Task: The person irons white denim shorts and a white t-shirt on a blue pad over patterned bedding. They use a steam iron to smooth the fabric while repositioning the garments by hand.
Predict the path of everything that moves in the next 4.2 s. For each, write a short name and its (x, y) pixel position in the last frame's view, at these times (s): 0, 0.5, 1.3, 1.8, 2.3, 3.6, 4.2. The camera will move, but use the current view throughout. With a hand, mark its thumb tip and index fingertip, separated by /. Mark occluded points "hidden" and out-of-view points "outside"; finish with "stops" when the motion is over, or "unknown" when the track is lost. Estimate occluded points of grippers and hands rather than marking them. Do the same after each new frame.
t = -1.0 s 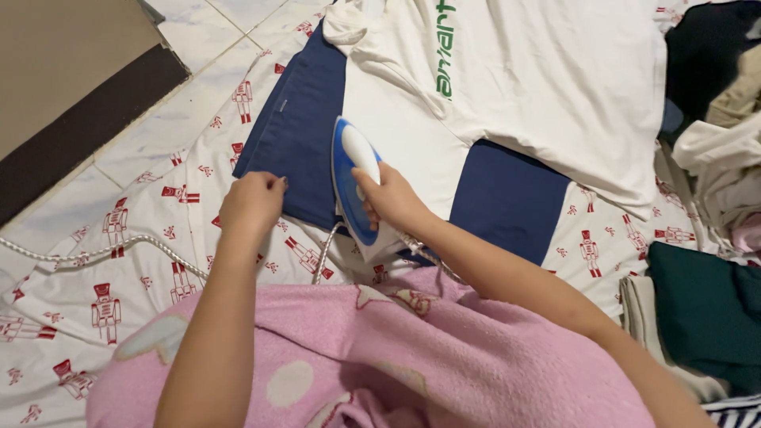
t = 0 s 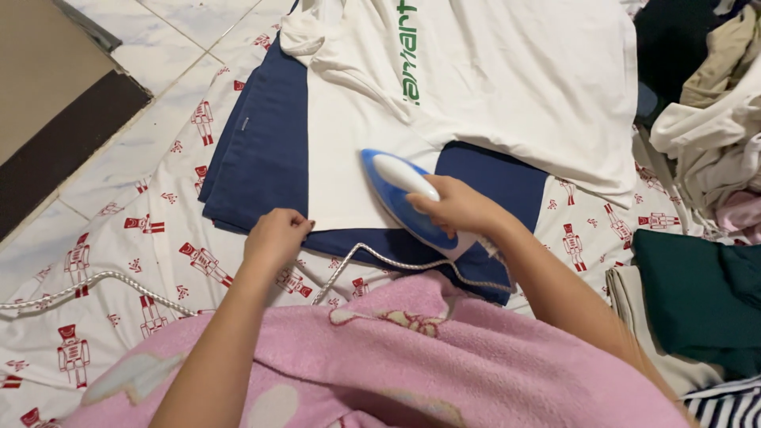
blue and white steam iron: (411, 200) (469, 172) (420, 175) (417, 180) (368, 133) (429, 172) (382, 177)
right hand: (409, 199)/(411, 197) (471, 184)/(467, 165) (430, 183)/(425, 175) (424, 187)/(419, 171) (372, 138)/(371, 130) (436, 180)/(433, 171) (392, 184)/(391, 176)

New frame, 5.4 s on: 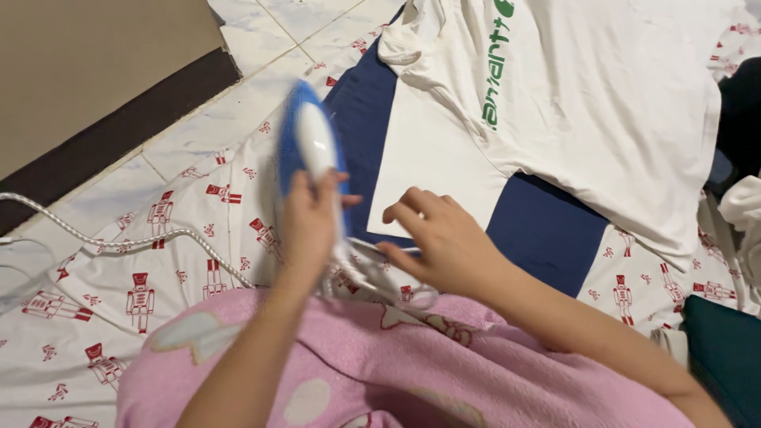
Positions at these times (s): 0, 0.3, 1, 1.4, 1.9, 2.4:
blue and white steam iron: (312, 160) (186, 175) (249, 195) stops
white t-shirt with green logo: (537, 105) (537, 105) (537, 105) (539, 115) (533, 119) (541, 123)
left hand: (327, 172)/(330, 181) (257, 182)/(228, 183) (385, 190)/(358, 174) (384, 195)/(373, 200) (393, 188)/(361, 184) (420, 204)/(410, 188)
right hand: (388, 247)/(395, 221) (488, 204)/(496, 198) (645, 214)/(616, 221) (638, 199)/(633, 199) (611, 216)/(599, 218) (584, 206)/(584, 203)

